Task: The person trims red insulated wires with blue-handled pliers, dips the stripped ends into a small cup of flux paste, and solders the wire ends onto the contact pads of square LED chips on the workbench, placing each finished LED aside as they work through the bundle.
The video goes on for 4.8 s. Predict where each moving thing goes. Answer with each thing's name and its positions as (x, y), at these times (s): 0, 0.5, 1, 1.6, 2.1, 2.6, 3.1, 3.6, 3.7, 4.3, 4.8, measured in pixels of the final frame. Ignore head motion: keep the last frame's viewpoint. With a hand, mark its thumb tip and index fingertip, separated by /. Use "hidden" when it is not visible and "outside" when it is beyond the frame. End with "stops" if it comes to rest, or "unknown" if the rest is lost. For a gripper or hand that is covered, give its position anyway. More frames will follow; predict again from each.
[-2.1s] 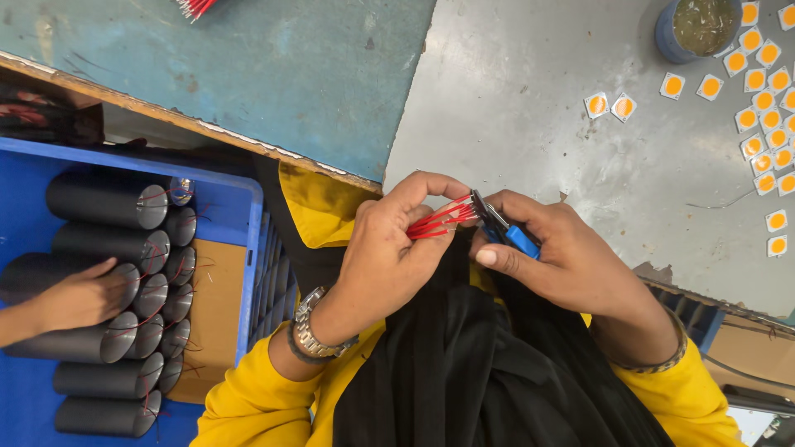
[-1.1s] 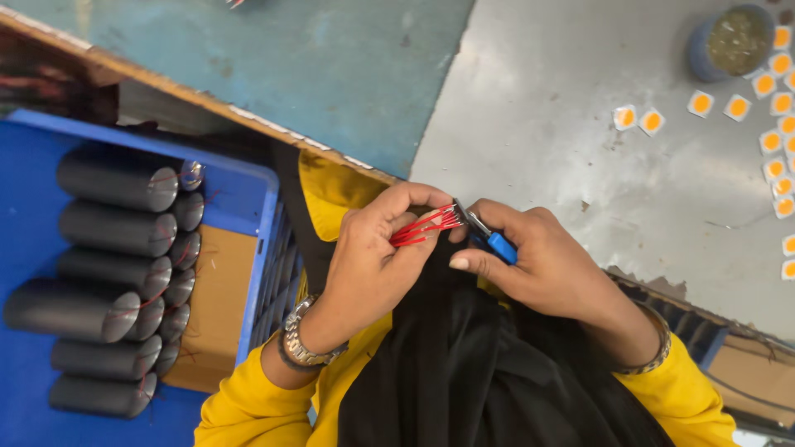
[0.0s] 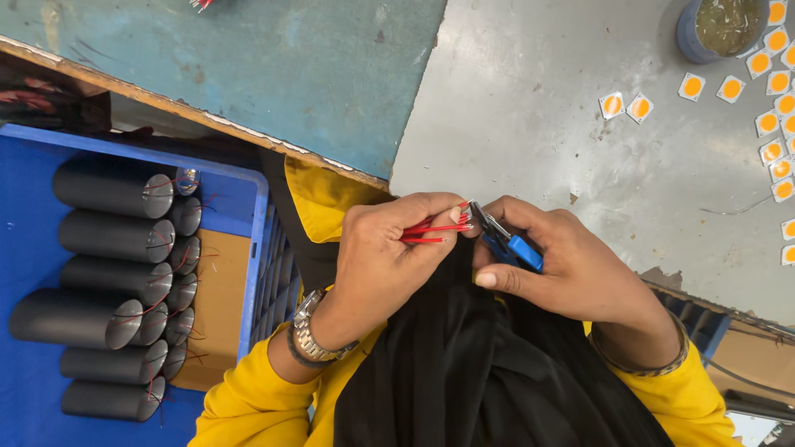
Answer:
small bunch of red wires: (415, 232) (418, 238) (423, 240) (413, 249) (414, 227) (436, 235) (437, 238) (432, 242) (429, 243) (404, 227) (416, 229)
left hand: (455, 216)/(460, 202) (456, 218)/(459, 195) (457, 214)/(464, 193) (446, 223)/(450, 203) (444, 220)/(437, 205) (471, 221)/(470, 207) (473, 219)/(478, 202) (467, 223)/(472, 207) (463, 223)/(468, 204) (428, 214)/(425, 203) (446, 220)/(447, 202)
right hand: (477, 280)/(471, 236) (479, 273)/(469, 234) (477, 278)/(482, 243) (469, 274)/(471, 247) (483, 277)/(479, 247) (494, 282)/(484, 241) (492, 279)/(483, 241) (488, 274)/(480, 242) (486, 279)/(478, 243) (475, 289)/(470, 255) (475, 274)/(467, 240)

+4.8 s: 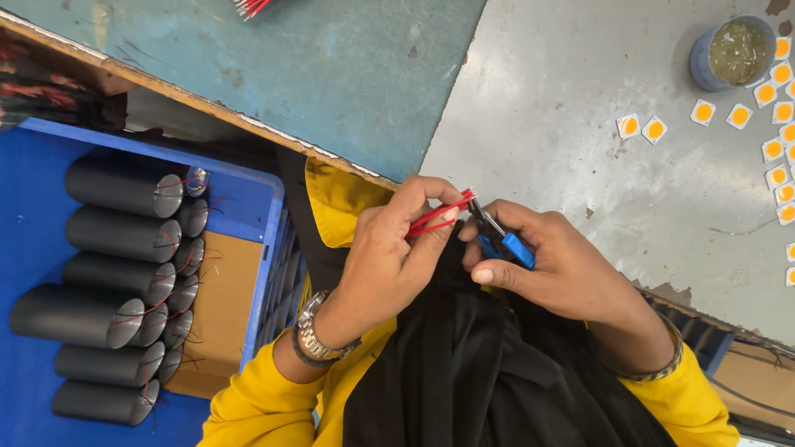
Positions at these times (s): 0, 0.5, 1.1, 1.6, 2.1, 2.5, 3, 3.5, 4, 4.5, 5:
small bunch of red wires: (420, 223) (428, 229) (425, 231) (423, 230) (362, 254) (371, 225) (400, 239) (406, 245) (404, 244) (380, 233) (347, 278)
blue-handled pliers: (502, 243) (504, 247) (501, 246) (499, 246) (440, 255) (470, 246) (484, 257) (489, 257) (485, 255) (501, 282) (424, 265)
left hand: (450, 215)/(451, 198) (457, 221)/(459, 203) (456, 220)/(460, 207) (451, 219)/(455, 206) (387, 244)/(387, 226) (383, 226)/(382, 199) (430, 229)/(435, 215) (436, 233)/(442, 216) (432, 233)/(438, 215) (402, 230)/(405, 211) (384, 283)/(377, 250)
right hand: (476, 272)/(469, 239) (476, 276)/(472, 243) (473, 274)/(471, 242) (468, 273)/(469, 243) (411, 287)/(425, 260) (443, 277)/(443, 252) (460, 290)/(452, 256) (463, 291)/(456, 253) (456, 294)/(457, 253) (474, 313)/(458, 274) (507, 305)/(469, 213)

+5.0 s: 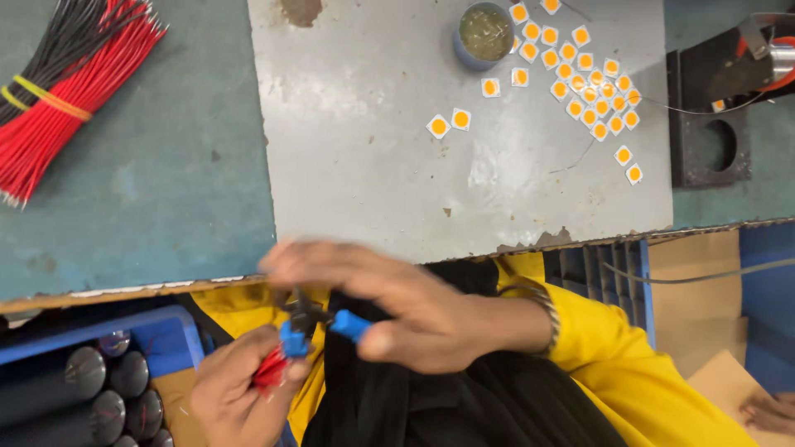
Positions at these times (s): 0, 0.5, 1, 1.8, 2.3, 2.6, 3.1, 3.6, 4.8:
small bunch of red wires: (270, 370) (119, 425) (173, 361) (323, 286) (370, 243) (444, 151) (428, 179) (444, 177) (441, 193)
blue-handled pliers: (320, 327) (88, 392) (201, 286) (286, 142) (337, 54) stops
left hand: (309, 354)/(290, 326) (98, 423)/(73, 413) (208, 335)/(206, 329) (303, 270)/(348, 266) (363, 216)/(386, 233) (444, 176)/(446, 167) (439, 190)/(444, 191) (449, 189)/(452, 170) (453, 200)/(447, 188)
right hand: (381, 339)/(326, 265) (322, 406)/(262, 349) (370, 348)/(358, 339) (479, 76)/(431, 44) (373, 96)/(352, 55) (492, 176)/(448, 123) (440, 174)/(440, 119) (449, 168)/(452, 116) (458, 183)/(461, 119)

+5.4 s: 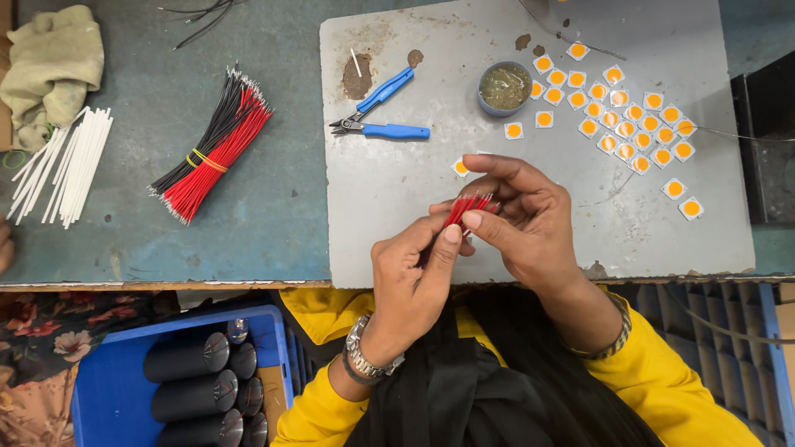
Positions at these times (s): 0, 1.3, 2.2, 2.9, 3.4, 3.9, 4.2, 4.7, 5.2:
small bunch of red wires: (452, 220) (444, 220) (455, 223) (445, 224) (354, 229) (400, 233) (422, 245) (446, 253) (450, 275)
small blue cup of flux paste: (504, 89) (504, 89) (504, 89) (504, 89) (547, 121) (584, 148) (591, 183) (547, 200) (513, 233)
left hand: (456, 228)/(464, 212) (445, 225)/(452, 218) (471, 226)/(463, 233) (449, 227)/(454, 223) (358, 225)/(359, 222) (411, 228)/(405, 244) (439, 240)/(435, 254) (464, 245)/(456, 258) (465, 268)/(447, 283)
right hand: (469, 217)/(470, 165) (466, 219)/(484, 151) (483, 202)/(483, 171) (472, 207)/(467, 176) unknown

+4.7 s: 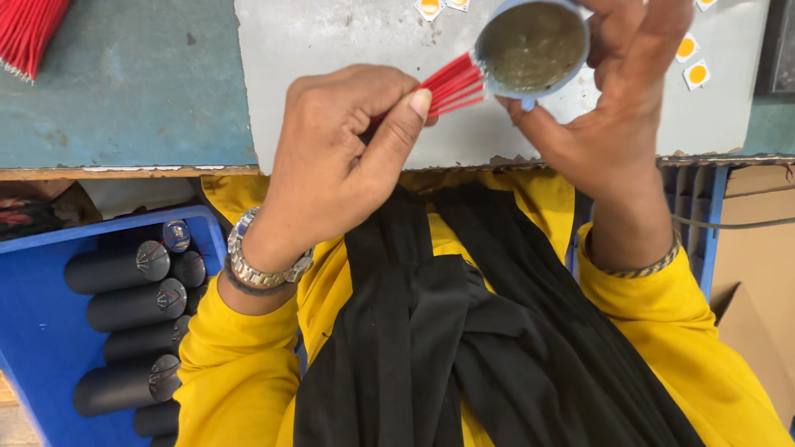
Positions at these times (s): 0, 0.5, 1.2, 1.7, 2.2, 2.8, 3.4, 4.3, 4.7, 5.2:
small bunch of red wires: (397, 109) (404, 144) (401, 140) (401, 139) (397, 139) (352, 73) (353, 82) (355, 100) stops
small blue cup of flux paste: (532, 48) (488, 85) (487, 92) (471, 102) (510, 68) (501, 39) (504, 44) (465, 75) (456, 82) (460, 71)
left hand: (422, 95)/(411, 119) (423, 134)/(401, 155) (420, 126)/(390, 152) (425, 125)/(398, 148) (422, 119)/(391, 146) (412, 60)/(392, 88) (412, 88)/(389, 107) (396, 115)/(387, 118) (398, 120)/(381, 125) (395, 121)/(383, 127)
right hand: (513, 97)/outside (474, 129)/outside (467, 134)/(589, 32) (461, 141)/(556, 46) (493, 109)/outside (481, 80)/outside (490, 89)/outside (454, 119)/(542, 16) (442, 122)/(525, 35) (444, 115)/(528, 26)

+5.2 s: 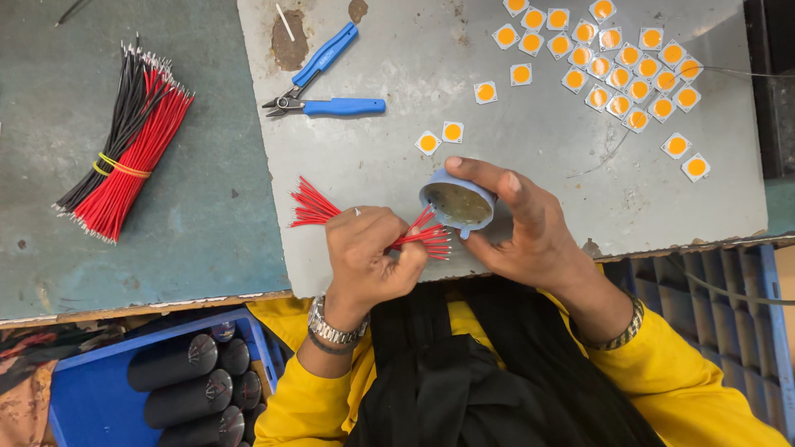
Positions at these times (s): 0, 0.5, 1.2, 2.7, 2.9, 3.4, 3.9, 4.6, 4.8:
small bunch of red wires: (370, 225) (368, 228) (365, 227) (352, 233) (349, 227) (350, 229) (357, 221) (378, 231) (377, 230)
small blue cup of flux paste: (458, 200) (457, 203) (449, 218) (487, 176) (477, 186) (479, 188) (493, 177) (489, 176) (478, 186)
left hand: (409, 235)/(397, 243) (402, 240)/(399, 240) (400, 235)/(388, 241) (401, 223)/(405, 203) (399, 221)/(412, 204) (397, 220)/(416, 205) (412, 218)/(407, 204) (417, 228)/(416, 211) (414, 230)/(412, 210)
right hand: (453, 222)/(508, 179) (453, 226)/(509, 180) (456, 240)/(498, 218) (473, 211)/(594, 115) (467, 225)/(585, 107) (465, 224)/(586, 93) (475, 209)/(614, 105) (476, 207)/(595, 103) (469, 216)/(571, 122)

